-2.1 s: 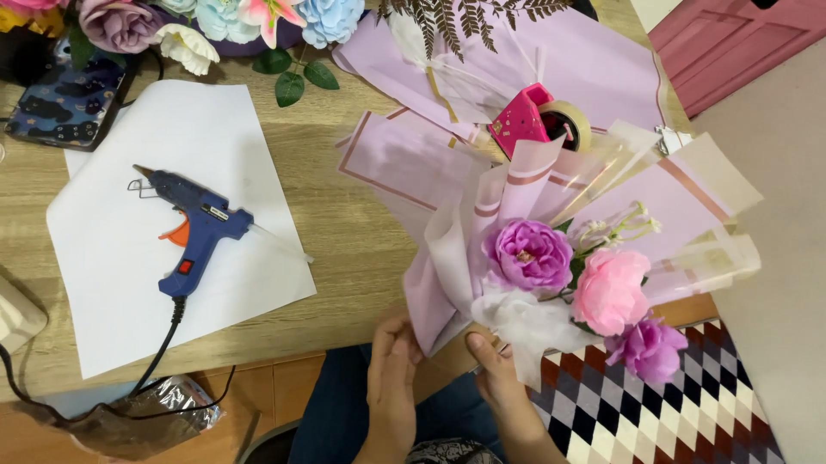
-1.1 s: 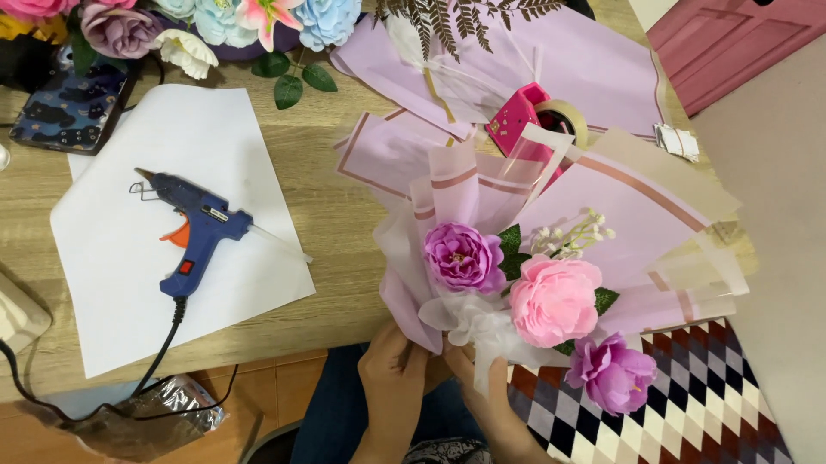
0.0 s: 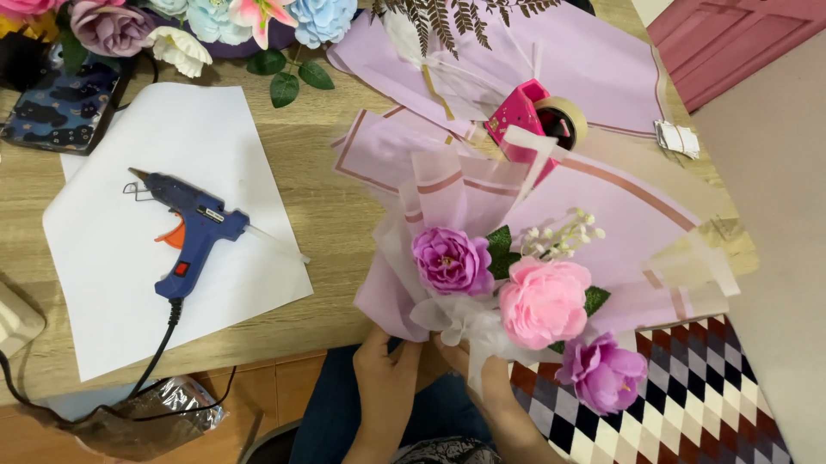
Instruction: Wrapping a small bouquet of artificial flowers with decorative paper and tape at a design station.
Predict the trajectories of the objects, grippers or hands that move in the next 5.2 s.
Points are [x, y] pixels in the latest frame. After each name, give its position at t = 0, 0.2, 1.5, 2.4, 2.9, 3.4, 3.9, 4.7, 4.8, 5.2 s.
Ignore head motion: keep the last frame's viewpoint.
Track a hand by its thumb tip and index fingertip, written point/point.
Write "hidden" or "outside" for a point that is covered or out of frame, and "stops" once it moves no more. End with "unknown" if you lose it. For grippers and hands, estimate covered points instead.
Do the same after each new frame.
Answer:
artificial flower bouquet wrapped in lilac paper: [514, 277] [510, 279] [492, 258] [494, 231] [523, 317] [530, 377] [512, 384] [508, 377] [506, 378] [508, 385]
left hand: [422, 332]/[421, 329] [418, 330]/[410, 307] [406, 325]/[416, 321] [442, 339]/[416, 299] [418, 358]/[437, 345] [440, 379]/[448, 361] [433, 378]/[440, 365] [419, 380]/[432, 360] stops
right hand: [507, 461]/[487, 429] [471, 438]/[455, 401] [421, 332]/[416, 331] [430, 313]/[423, 289] [616, 432]/[588, 391] [513, 337]/[531, 350] [499, 357]/[514, 355] [476, 345]/[499, 350] [471, 354]/[465, 361] [468, 344]/[502, 352]

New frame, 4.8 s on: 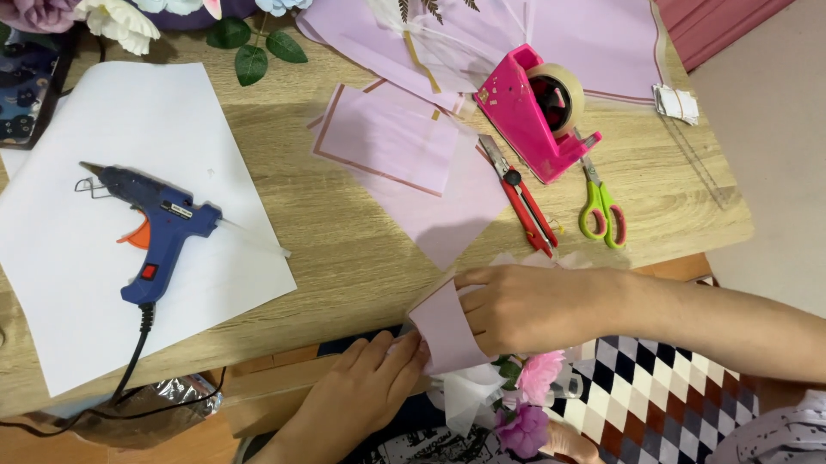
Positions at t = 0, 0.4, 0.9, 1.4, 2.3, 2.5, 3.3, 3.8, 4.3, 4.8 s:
artificial flower bouquet wrapped in lilac paper: [501, 367] [503, 375] [506, 376] [507, 367] [511, 353] [513, 345] [501, 353] [505, 242] [508, 252] [514, 250]
left hand: [406, 369]/[423, 349] [407, 370]/[422, 351] [412, 375]/[428, 356] [408, 375]/[420, 365] [394, 396]/[412, 356] [410, 402]/[416, 361] [389, 421]/[398, 372] [451, 362]/[420, 314] [448, 359]/[431, 327] [450, 366]/[447, 314]
right hand: [464, 347]/[458, 353] [461, 336]/[496, 343] [476, 352]/[456, 370] [490, 346]/[465, 333] [453, 281]/[449, 273] [453, 331]/[430, 298] [457, 350]/[419, 336] [471, 408]/[459, 364] [436, 339]/[437, 316] [447, 334]/[447, 303]

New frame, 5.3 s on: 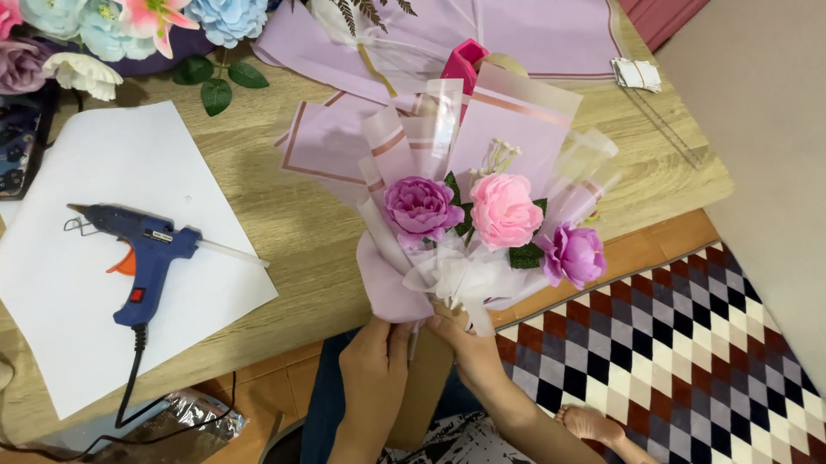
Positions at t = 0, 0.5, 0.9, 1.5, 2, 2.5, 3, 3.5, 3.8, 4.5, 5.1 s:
artificial flower bouquet wrapped in lilac paper: [478, 226] [477, 227] [487, 233] [530, 203] [508, 208] [463, 197] [459, 188] [458, 185] [454, 181] [411, 225] [439, 333]
left hand: [405, 322]/[407, 331] [420, 316]/[409, 306] [422, 314]/[412, 297] [485, 299]/[476, 288] [441, 303]/[435, 284] [395, 294]/[398, 273] [396, 291]/[394, 274] [400, 287]/[396, 283] [402, 287]/[387, 257] [354, 323]/[346, 305] [375, 377]/[383, 346]
right hand: [431, 316]/[430, 291] [431, 317]/[434, 290] [432, 314]/[430, 296] [481, 290]/[466, 269] [446, 287]/[444, 270] [409, 286]/[402, 262] [410, 282]/[399, 264] [411, 273]/[406, 251] [408, 271]/[403, 246] [454, 373]/[431, 339] [417, 326]/[425, 334]

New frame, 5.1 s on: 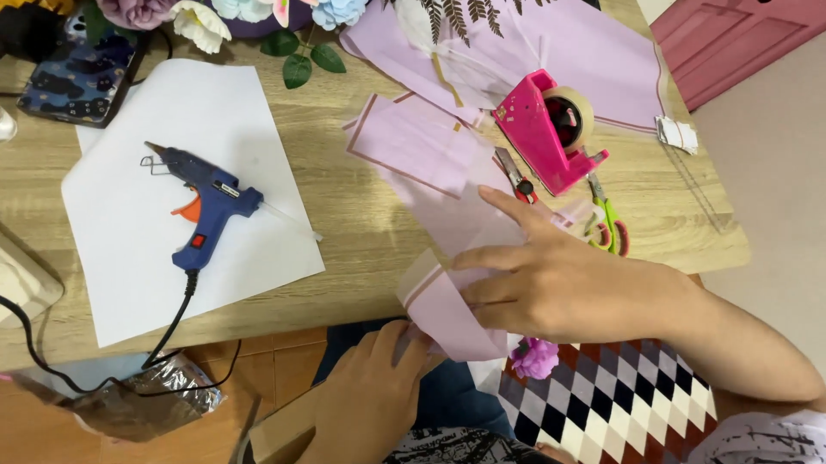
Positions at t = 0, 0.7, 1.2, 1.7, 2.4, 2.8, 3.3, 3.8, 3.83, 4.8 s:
artificial flower bouquet wrapped in lilac paper: [490, 329] [486, 294] [392, 177] [422, 138] [398, 128] [383, 141] [374, 147] [371, 151] [372, 151] [435, 166]
pink tape dispenser: [549, 131] [549, 131] [549, 131] [572, 129] [583, 117] [511, 191] [513, 209] stops
left hand: [408, 364]/[423, 334] [403, 359]/[412, 326] [339, 302]/[335, 295] [381, 241]/[366, 229] [360, 237]/[348, 233] [351, 253]/[337, 244] [350, 259]/[336, 252] [349, 257]/[336, 251] [350, 257]/[335, 250] [382, 270]/[366, 252]
right hand: [483, 315]/[490, 324] [513, 350]/[489, 316] [504, 361]/[491, 348] [578, 167]/[597, 146] [584, 154]/[625, 138] [501, 230]/[541, 216] [528, 212]/[523, 220] [541, 258]/[545, 272] [541, 255]/[543, 272] [406, 315]/[404, 313]

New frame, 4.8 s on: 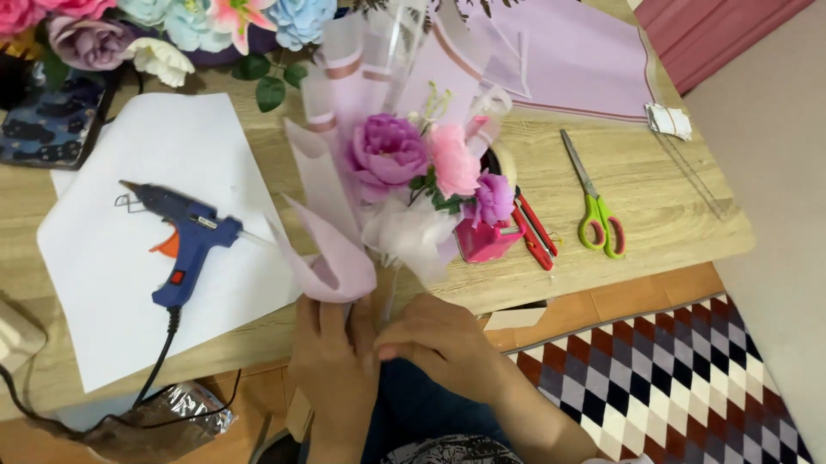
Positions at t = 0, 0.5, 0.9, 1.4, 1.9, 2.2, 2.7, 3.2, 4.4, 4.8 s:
artificial flower bouquet wrapped in lilac paper: [407, 187] [395, 191] [390, 205] [383, 208] [391, 210] [395, 205] [404, 210] [403, 218] stops
left hand: [361, 298]/[343, 280] [357, 297]/[349, 282] [364, 293]/[353, 272] [363, 289]/[354, 266] [367, 287]/[358, 267] [371, 288]/[363, 269] [361, 291]/[355, 277] [348, 298]/[349, 282] stops
right hand: [385, 344]/[382, 343] [368, 305]/[367, 301] [371, 291]/[370, 288] [379, 293]/[371, 290] [384, 282]/[374, 282] [381, 270]/[386, 279] [400, 294]/[389, 284] [404, 305]/[390, 291] [405, 372]/[405, 350] [393, 374]/[388, 369]

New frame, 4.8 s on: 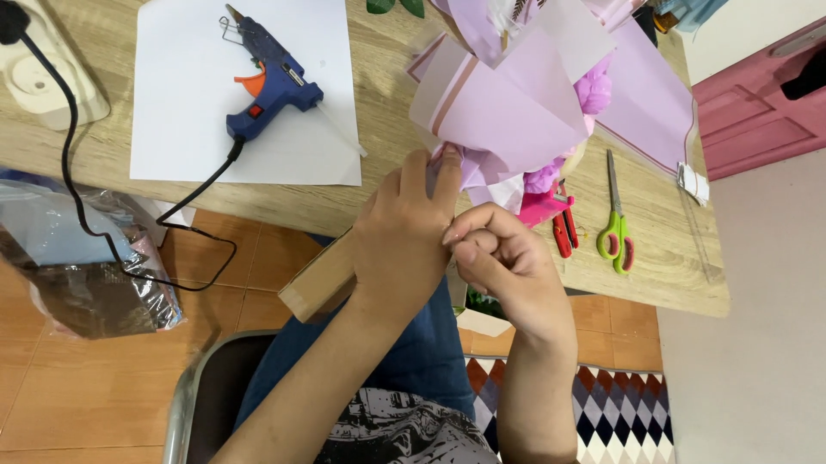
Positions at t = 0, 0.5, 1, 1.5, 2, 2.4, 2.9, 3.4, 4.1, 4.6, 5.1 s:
artificial flower bouquet wrapped in lilac paper: [523, 103] [523, 102] [519, 101] [521, 104] [523, 104] [517, 104] [506, 101] [499, 104] [497, 106] [476, 103] [453, 103]
left hand: [428, 177]/[444, 158] [427, 187]/[444, 153] [426, 173]/[441, 153] [423, 177]/[443, 151] [431, 175]/[446, 159] [425, 178]/[440, 158] [414, 179]/[431, 151] [411, 184]/[428, 148] [415, 197]/[413, 166] [409, 208]/[412, 210] [401, 206]/[399, 189]
right hand: [458, 247]/[453, 243] [451, 239]/[462, 225] [446, 280]/[470, 244] [465, 254]/[455, 243] [493, 181]/[479, 173] [481, 177]/[460, 161] [515, 201]/[452, 157] [509, 194]/[448, 157] [441, 191]/[437, 181] [431, 197]/[453, 205] [416, 227]/[422, 190]

